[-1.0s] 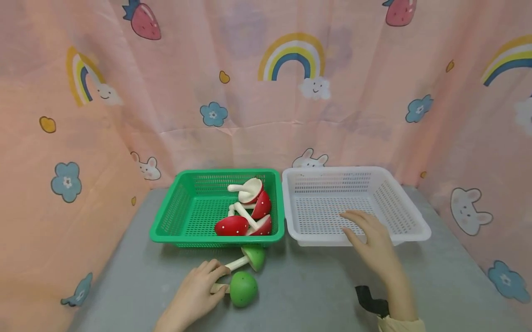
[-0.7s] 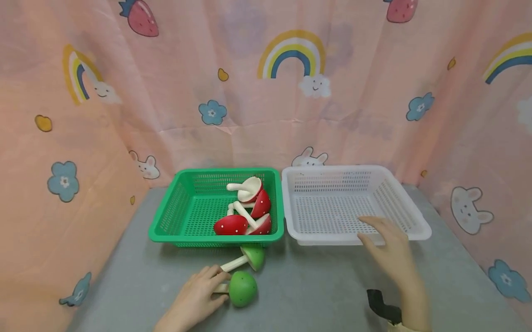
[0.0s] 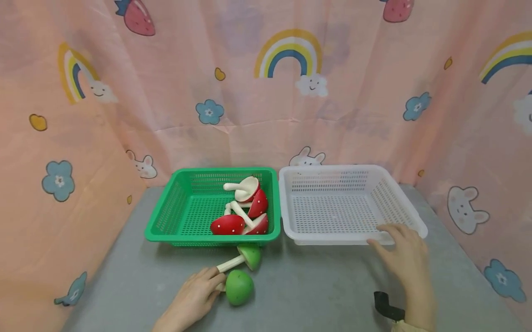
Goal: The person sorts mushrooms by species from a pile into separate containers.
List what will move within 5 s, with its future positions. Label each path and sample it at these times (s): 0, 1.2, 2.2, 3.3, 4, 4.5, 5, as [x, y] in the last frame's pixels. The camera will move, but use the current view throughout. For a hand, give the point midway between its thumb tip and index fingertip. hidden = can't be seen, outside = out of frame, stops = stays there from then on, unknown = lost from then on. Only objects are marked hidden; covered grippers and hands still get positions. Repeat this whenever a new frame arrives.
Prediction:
green-capped toy mushroom: [234, 287] [295, 254] [337, 223] [334, 226] [324, 222] stops
left hand: [233, 286] [290, 253] [328, 225] [328, 226] [320, 229] [296, 245] [268, 259]

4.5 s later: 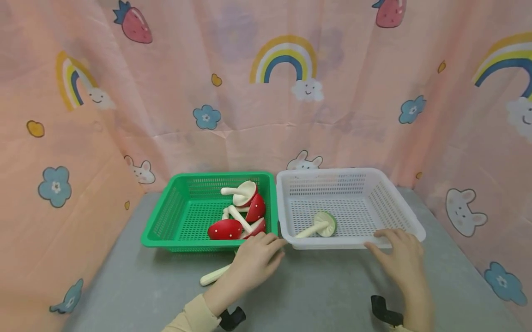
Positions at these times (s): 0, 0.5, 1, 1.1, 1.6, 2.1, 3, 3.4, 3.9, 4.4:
green-capped toy mushroom: [221, 272] [221, 272] [221, 272] [221, 272] [240, 260] [246, 263] [292, 251] [304, 224] [316, 208] [318, 197]
left hand: [293, 249] [265, 263] [244, 266] [241, 266] [236, 266] [242, 268] [287, 257] [299, 231] [310, 215] [314, 204]

